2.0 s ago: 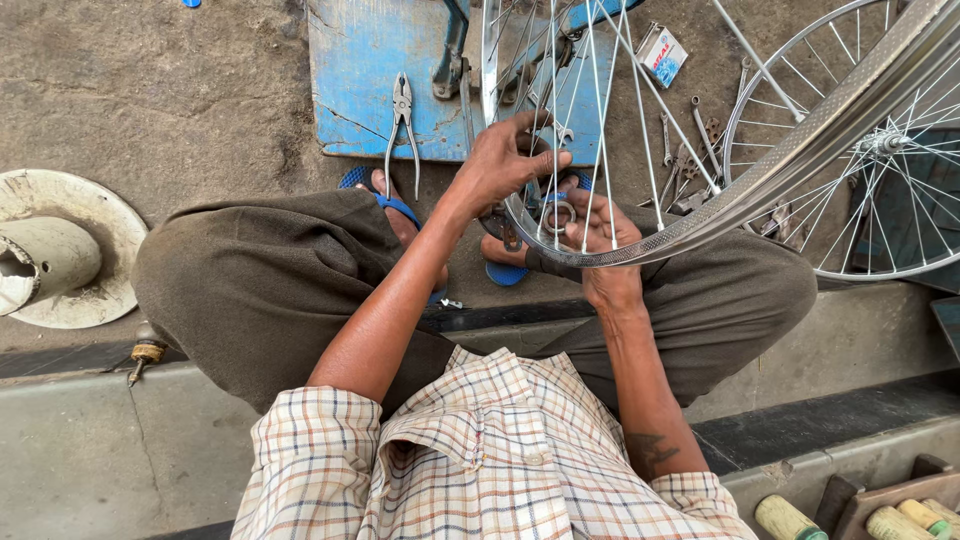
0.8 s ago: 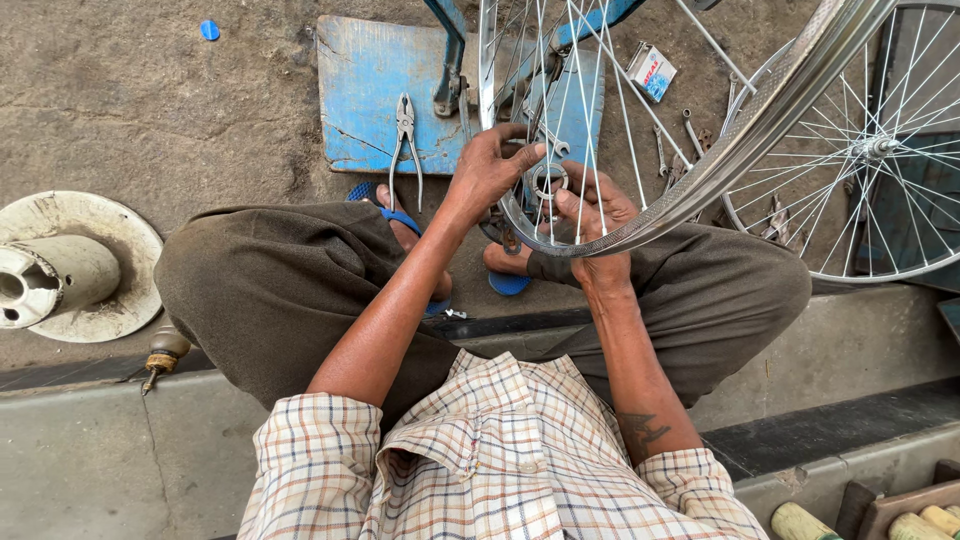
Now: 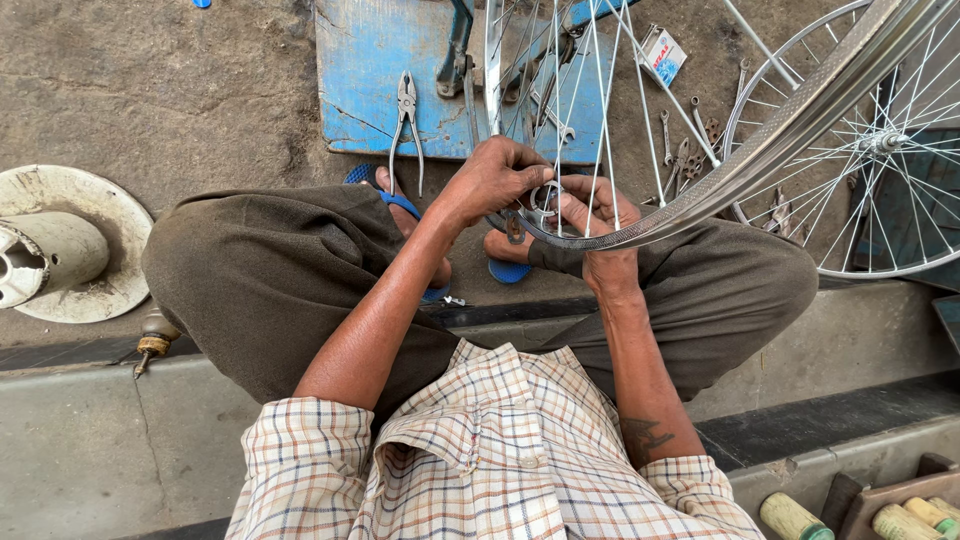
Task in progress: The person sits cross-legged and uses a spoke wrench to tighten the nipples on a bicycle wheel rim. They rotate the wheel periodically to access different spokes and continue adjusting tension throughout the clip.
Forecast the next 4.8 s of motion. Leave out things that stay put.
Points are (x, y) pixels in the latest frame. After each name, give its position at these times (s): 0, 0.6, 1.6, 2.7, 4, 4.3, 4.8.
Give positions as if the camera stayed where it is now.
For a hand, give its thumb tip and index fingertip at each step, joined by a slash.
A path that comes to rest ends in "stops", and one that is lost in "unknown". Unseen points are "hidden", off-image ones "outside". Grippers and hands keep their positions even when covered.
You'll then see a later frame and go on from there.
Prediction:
left hand: (549, 177)/(546, 180) (561, 191)/(553, 185) (560, 183)/(532, 194) (587, 156)/(552, 140) (528, 197)/(521, 196) (550, 179)/(530, 186) (550, 125)/(520, 72)
right hand: (563, 201)/(561, 184) (564, 203)/(560, 182) (561, 207)/(547, 191) (547, 195)/(546, 175) (556, 211)/(545, 192) (545, 204)/(543, 178) (543, 178)/(540, 169)

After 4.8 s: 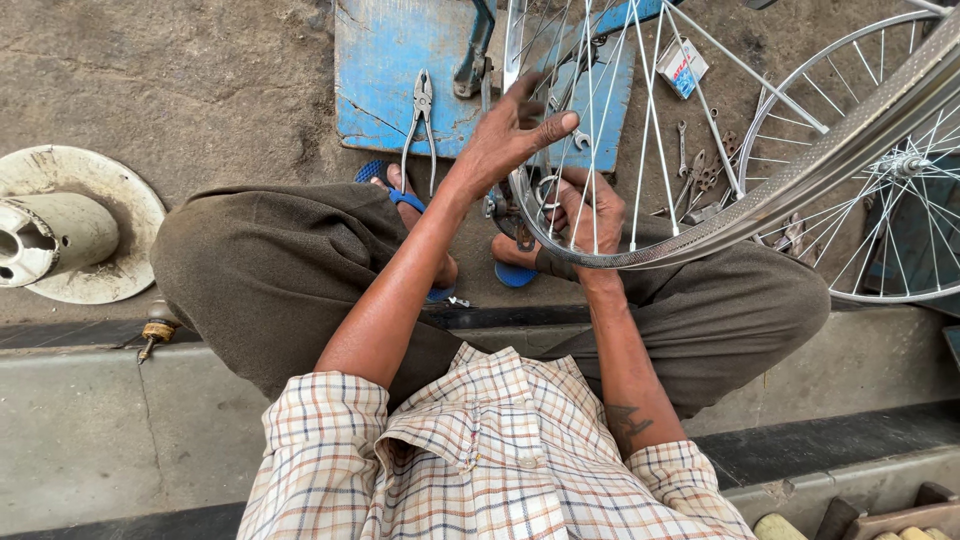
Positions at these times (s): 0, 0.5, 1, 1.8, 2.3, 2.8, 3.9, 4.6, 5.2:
ring-shaped metal spoke wrench: (550, 192) (539, 187) (535, 184) (538, 180) (554, 183) (533, 193) (521, 211) (527, 206) (564, 181)
left hand: (570, 129)/(541, 71) (562, 138)/(521, 66) (550, 163)/(531, 93) (548, 161)/(530, 91) (545, 153)/(527, 81) (535, 139)/(517, 66) (534, 141)/(517, 73) (534, 142)/(518, 73) (539, 149)/(518, 86)
right hand: (558, 181)/(555, 172) (545, 189)/(550, 170) (544, 191)/(543, 173) (528, 196)/(537, 175) (559, 185)/(569, 172) (536, 193)/(542, 175) (514, 195)/(509, 186) (507, 210)/(530, 197) (578, 173)/(577, 160)

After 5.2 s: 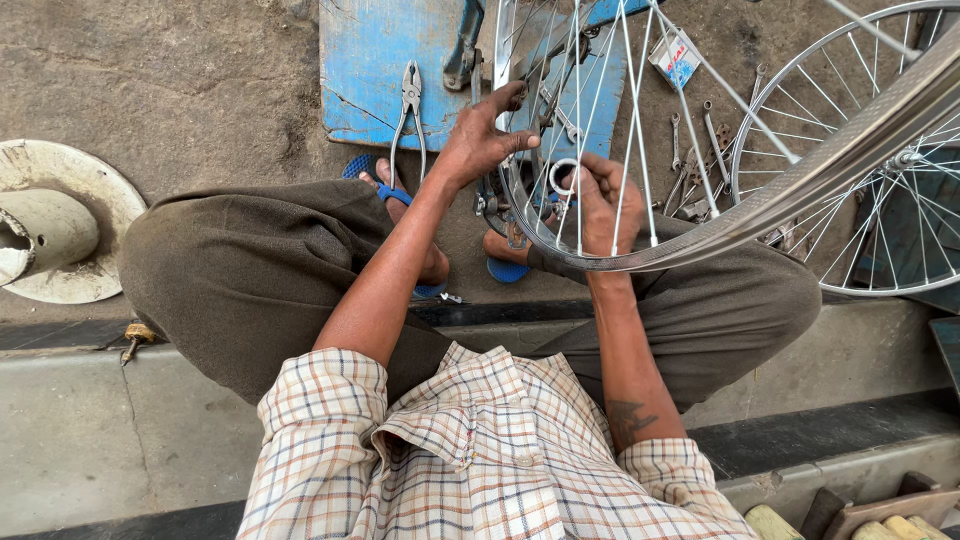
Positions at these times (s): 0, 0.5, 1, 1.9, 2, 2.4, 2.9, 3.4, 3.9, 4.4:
chrome spoked bicycle wheel: (705, 96) (702, 93) (701, 98) (685, 98) stops
ring-shaped metal spoke wrench: (566, 177) (547, 193) (546, 199) (552, 202) (550, 199) (546, 198) (540, 198) (543, 201) (538, 201) (533, 201)
left hand: (540, 143)/(519, 79) (545, 151)/(521, 87) (535, 126)/(523, 114) (548, 192)/(534, 181) (552, 196)/(533, 179) (543, 172)/(533, 157) (534, 198)/(551, 181) (540, 199)/(535, 177) (551, 188)/(528, 163) (573, 167)/(558, 99)
right hand: (580, 169)/(579, 156) (552, 191)/(555, 173) (543, 197)/(553, 173) (555, 222)/(554, 193) (554, 218)/(557, 187) (555, 180)/(547, 169) (542, 210)/(558, 170) (548, 223)/(550, 194) (540, 195)/(547, 169) (538, 208)/(540, 193)

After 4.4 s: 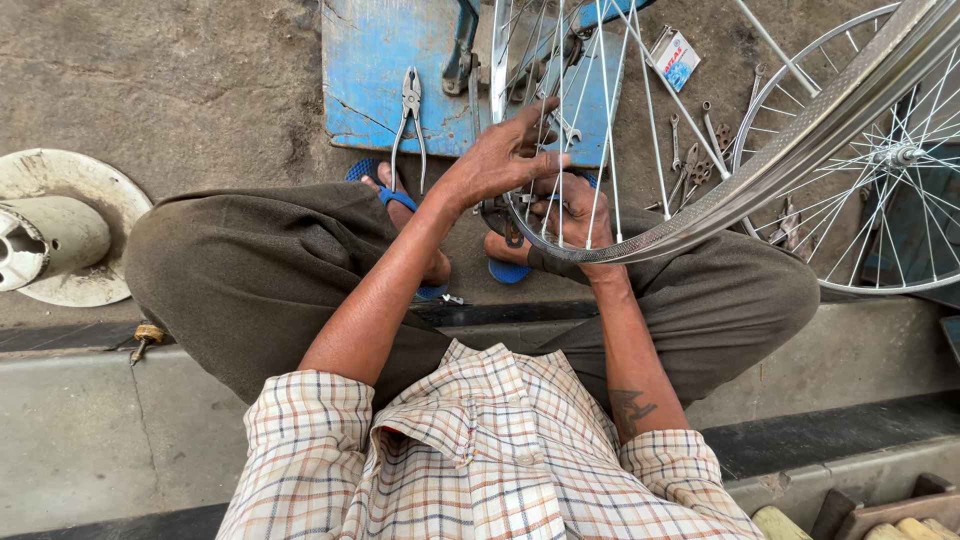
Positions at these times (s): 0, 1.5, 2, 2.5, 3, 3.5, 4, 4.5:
chrome spoked bicycle wheel: (678, 93) (694, 96) (694, 97) (689, 98) (680, 91) (680, 16) outside outside
ring-shaped metal spoke wrench: (528, 199) (591, 177) (561, 183) (536, 182) (529, 187) (534, 194) hidden hidden
left hand: (567, 165)/(552, 99) (548, 124)/(513, 69) (552, 146)/(528, 94) (547, 145)/(519, 87) (557, 153)/(527, 106) (540, 193)/(543, 171) (551, 185)/(523, 166) (545, 169)/(528, 164)
right hand: (534, 207)/(535, 191) (599, 176)/(609, 161) (571, 189)/(580, 171) (545, 183)/(549, 167) (539, 184)/(541, 175) (544, 204)/(547, 182) (558, 203)/(540, 181) (559, 172)/(540, 176)

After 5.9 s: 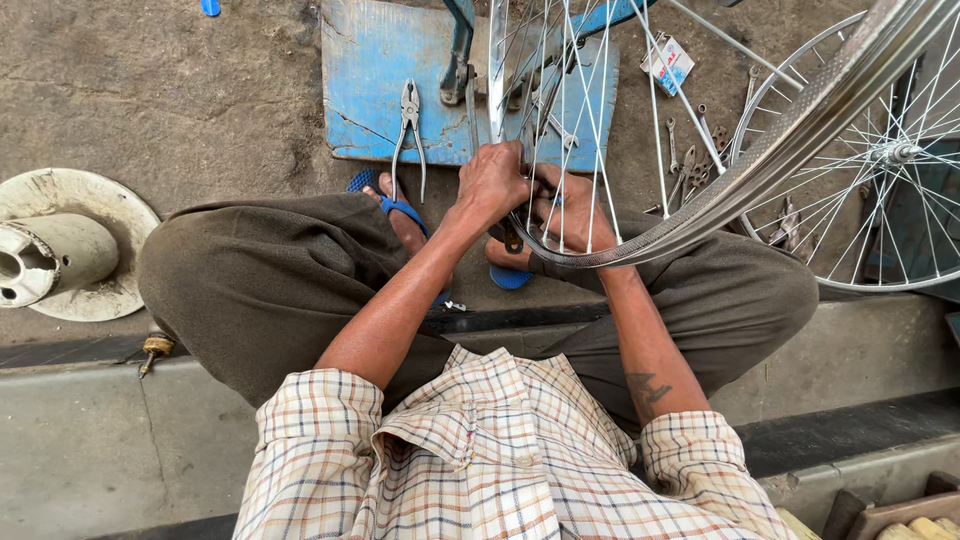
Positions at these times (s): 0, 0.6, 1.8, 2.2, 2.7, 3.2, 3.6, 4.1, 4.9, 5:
chrome spoked bicycle wheel: (667, 93) (685, 109) (665, 114) (674, 125) (676, 126) (669, 122) (663, 124) (662, 117) (663, 111) (658, 117)
ring-shaped metal spoke wrench: hidden (558, 171) (594, 198) (605, 201) (613, 198) (615, 198) (608, 192) (614, 200) (610, 215) (605, 216)
left hand: (538, 186)/(516, 171) (547, 154)/(521, 99) (603, 128)/(556, 42) (539, 138)/(495, 94) (468, 96)/(443, 77) (489, 96)/(468, 73) (630, 187)/(651, 114) (484, 110)/(517, 138) (447, 92)/(498, 112) (474, 118)/(512, 130)
right hand: (535, 201)/(527, 174) (566, 172)/(569, 152) (603, 200)/(608, 183) (608, 202)/(619, 185) (621, 199)/(628, 185) (624, 201)/(631, 187) (619, 202)/(624, 195) (626, 201)/(633, 188) (630, 209)/(618, 197) (642, 215)/(622, 200)

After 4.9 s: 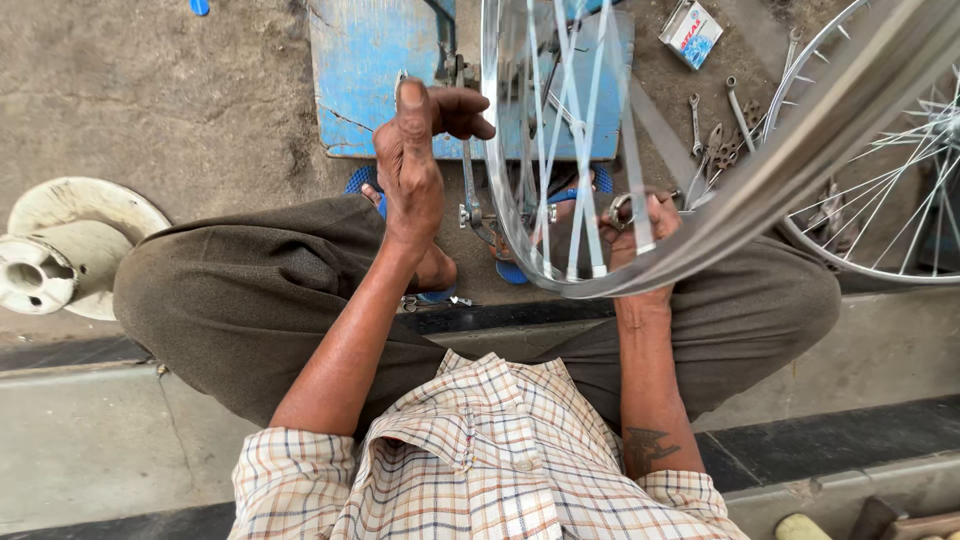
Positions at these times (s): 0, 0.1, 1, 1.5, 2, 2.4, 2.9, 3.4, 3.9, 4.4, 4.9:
chrome spoked bicycle wheel: (667, 105) (660, 114) (543, 141) (500, 133) (416, 119) (408, 120) (409, 123) (580, 146) (735, 153) (742, 131) (772, 102)
ring-shaped metal spoke wrench: (626, 210) (620, 211) (575, 217) (570, 218) (572, 217) (577, 216) (580, 218) (603, 222) (612, 235) (623, 252) (577, 184)
left hand: (404, 101)/(481, 109) (430, 132)/(493, 131) (547, 306)/(509, 232) (540, 289)/(548, 259) (490, 276)/(506, 243) (479, 284)/(495, 241) (488, 277)/(493, 245) (510, 282)/(514, 260) (608, 156)/(574, 88) (607, 153)/(580, 102) (592, 151)/(573, 93)
right hand: (649, 203)/(635, 189) (659, 213)/(636, 196) (558, 205)/(550, 183) (554, 202)/(548, 186) (556, 200)/(552, 185) (561, 198)/(557, 183) (564, 200)/(561, 185) (583, 200)/(581, 191) (661, 245)/(664, 227) (633, 249)/(634, 224) (584, 176)/(589, 156)

